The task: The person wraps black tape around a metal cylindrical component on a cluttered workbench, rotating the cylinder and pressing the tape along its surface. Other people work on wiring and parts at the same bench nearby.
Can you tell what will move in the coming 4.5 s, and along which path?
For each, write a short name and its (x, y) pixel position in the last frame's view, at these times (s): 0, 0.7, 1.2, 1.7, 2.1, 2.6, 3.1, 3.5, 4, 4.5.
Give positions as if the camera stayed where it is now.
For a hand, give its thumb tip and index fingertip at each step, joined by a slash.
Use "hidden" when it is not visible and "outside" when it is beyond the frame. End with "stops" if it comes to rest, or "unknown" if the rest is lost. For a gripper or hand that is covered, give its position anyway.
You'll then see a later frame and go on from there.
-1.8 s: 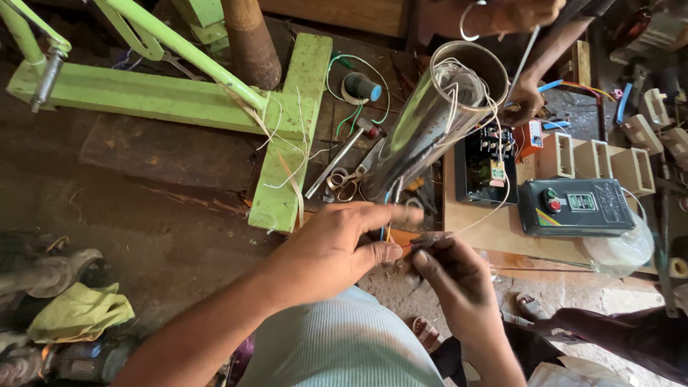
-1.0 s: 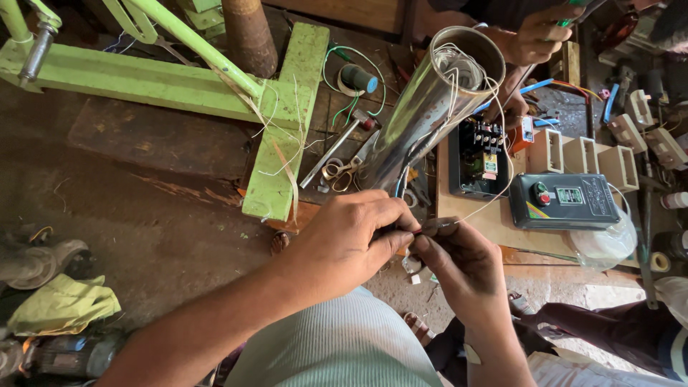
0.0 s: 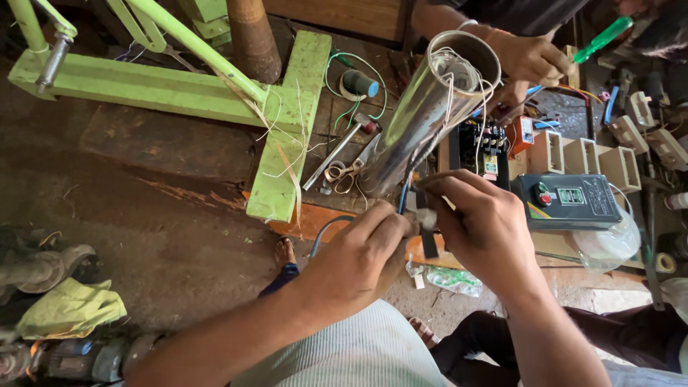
bundle of spliced wires: (403, 213) (396, 234) (401, 232) (406, 233) (408, 234) (402, 235) (401, 233) (402, 218) (404, 235) (402, 220)
strip of black tape: (428, 239) (398, 292) (425, 321) (419, 243) (417, 296) (412, 208) (410, 310) (423, 195) (414, 301) (422, 191)
right hand: (438, 206)/(426, 186) (437, 248)/(438, 232) (428, 262)/(436, 277) (438, 259)/(434, 261) (423, 240)/(429, 238) (456, 230)/(459, 221) (419, 253)/(422, 264) (440, 204)/(438, 196) (423, 253)/(428, 269) (438, 202)/(435, 194)

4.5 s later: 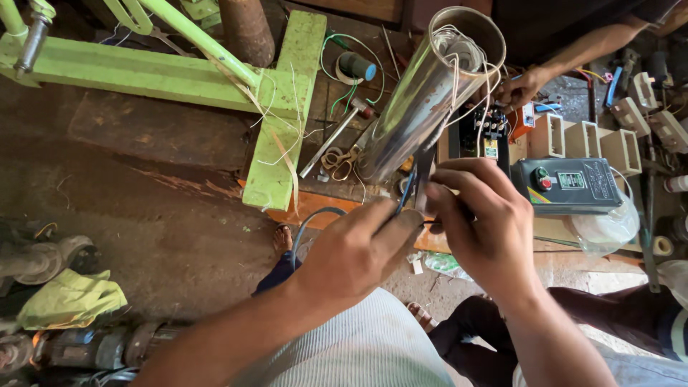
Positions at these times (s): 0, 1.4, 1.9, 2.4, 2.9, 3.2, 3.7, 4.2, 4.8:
bundle of spliced wires: (402, 206) (397, 207) (402, 223) (402, 206) (405, 224) (408, 207) (406, 226) (407, 206) (404, 228)
strip of black tape: (423, 177) (423, 176) (414, 286) (429, 175) (429, 288) (434, 202) (428, 232) (428, 198) (424, 214)
left hand: (412, 239)/(418, 212) (409, 241)/(414, 210) (406, 243)/(417, 224) (414, 248)/(425, 216) (413, 243)/(422, 224) (417, 253)/(422, 230) (416, 244)/(423, 225) stops
right hand: (438, 188)/(436, 179) (429, 188)/(422, 184) (427, 236)/(422, 253) (430, 182)/(429, 177) (434, 237)/(427, 251) (456, 195)/(444, 178) (435, 223)/(443, 217) (454, 196)/(441, 186) (432, 233)/(428, 249)

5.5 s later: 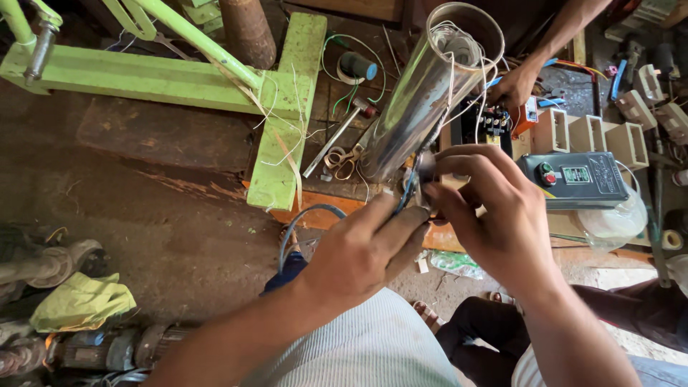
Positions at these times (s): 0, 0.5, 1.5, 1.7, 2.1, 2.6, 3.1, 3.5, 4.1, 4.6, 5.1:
bundle of spliced wires: (404, 201) (405, 218) (401, 220) (392, 204) (404, 196) (400, 210) (397, 194) (397, 198) (392, 195) (397, 189) (391, 193)
strip of black tape: (426, 177) (425, 224) (423, 226) (427, 253) (422, 183) (424, 257) (424, 189) (421, 221) (429, 202) (419, 182) (417, 233)
left hand: (423, 239)/(423, 212) (413, 235)/(418, 217) (414, 239)/(420, 222) (412, 240)/(420, 212) (413, 236)/(419, 202) (411, 229)/(408, 210) (396, 243)/(409, 223) (417, 232)/(417, 212) (413, 244)/(410, 215) (407, 229)/(417, 213) (401, 223)/(407, 207)
right hand: (438, 191)/(443, 172) (431, 224)/(434, 237) (427, 225)/(427, 232) (422, 235)/(427, 248) (429, 177)/(427, 162) (428, 235)/(428, 252) (426, 170)/(424, 158) (450, 202)/(452, 188) (459, 195)/(442, 184) (430, 176)/(434, 164) (415, 253)/(424, 263)

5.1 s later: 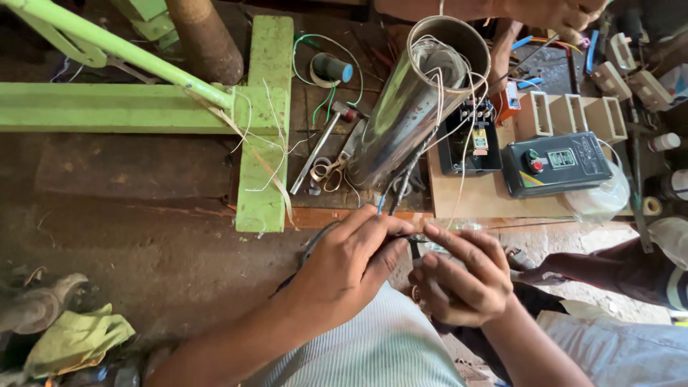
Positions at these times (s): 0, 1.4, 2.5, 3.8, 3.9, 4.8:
bundle of spliced wires: (387, 213) (390, 206) (390, 211) (382, 208) (376, 205) (374, 199)
strip of black tape: (417, 249) (416, 195) (409, 201) (390, 232) (392, 228) (401, 194)
left hand: (402, 245)/(405, 228) (397, 247)/(400, 222) (404, 248)/(399, 229) (391, 251)/(397, 233) (383, 251)/(393, 227) (398, 239)/(400, 212)
right hand: (417, 269)/(428, 281) (412, 208)/(422, 200) (415, 205)/(419, 192) (417, 241)/(406, 213) (409, 261)/(398, 225) (424, 212)/(429, 181)

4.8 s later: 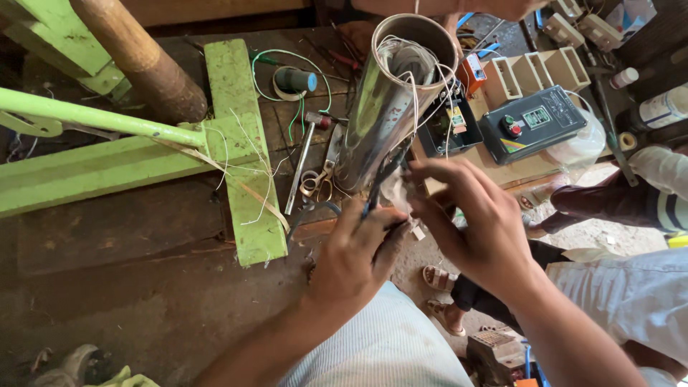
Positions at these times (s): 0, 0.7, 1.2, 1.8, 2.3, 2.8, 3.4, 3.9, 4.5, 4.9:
bundle of spliced wires: (372, 202) (376, 204) (377, 211) (373, 208) (366, 204) (369, 201) (357, 199) (348, 200) (341, 226) (345, 230)
strip of black tape: (398, 191) (406, 200) (399, 213) (405, 189) (390, 193) hidden hidden hidden hidden hidden
roll of black tape: (391, 180) (391, 180) (391, 180) (391, 180) (391, 180) (391, 180) (391, 180) (391, 180) (391, 180) (395, 214)
left hand: (404, 235)/(400, 209) (403, 240)/(398, 215) (399, 240)/(403, 225) (408, 229)/(406, 208) (397, 240)/(395, 217) (403, 232)/(395, 218) (393, 222)/(385, 225) (376, 212)/(375, 226) (342, 244)/(325, 219) (378, 260)/(365, 234)
right hand: (423, 203)/(421, 172) (422, 198)/(402, 185) (422, 246)/(416, 242) (425, 194)/(415, 172) (424, 202)/(413, 190) (451, 212)/(470, 194) (395, 238)/(399, 239) (398, 274)/(400, 271) (394, 191)/(389, 182) (404, 226)/(399, 213)

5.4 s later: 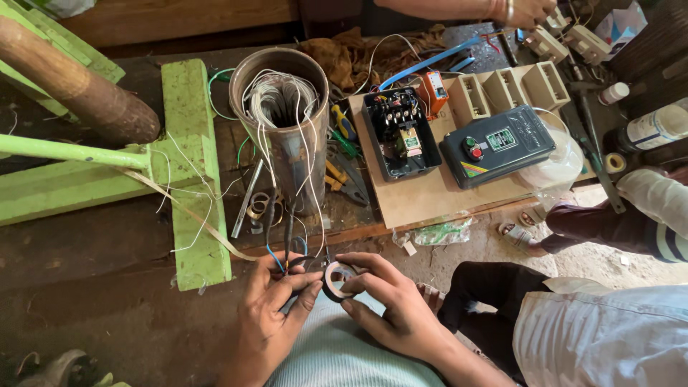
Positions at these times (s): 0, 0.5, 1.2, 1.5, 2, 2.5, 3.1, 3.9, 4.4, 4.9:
bundle of spliced wires: (288, 260) (291, 254) (250, 214) (299, 232) (258, 220) (302, 267) (275, 252) (299, 266) (307, 243) (308, 251)
roll of black tape: (341, 281) (334, 302) (443, 225) (459, 221) (463, 214) (400, 316) (357, 316) (329, 321) (331, 260) (331, 311)
left hand: (318, 287)/(315, 271) (316, 296)/(311, 284) (257, 215)/(240, 194) (322, 271)/(332, 235) (272, 262)/(272, 240) (284, 310)/(293, 299) (291, 297)/(286, 279) (310, 304)/(311, 271) (325, 289)/(321, 256) (320, 291)/(321, 262)
right hand: (346, 308)/(346, 292) (352, 321)/(347, 308) (490, 236)/(448, 228) (496, 244)/(466, 251) (508, 225)/(471, 221) (452, 338)/(426, 330) (389, 332)/(373, 327) (354, 367)/(342, 322) (345, 289)/(370, 271) (364, 315)/(390, 271)

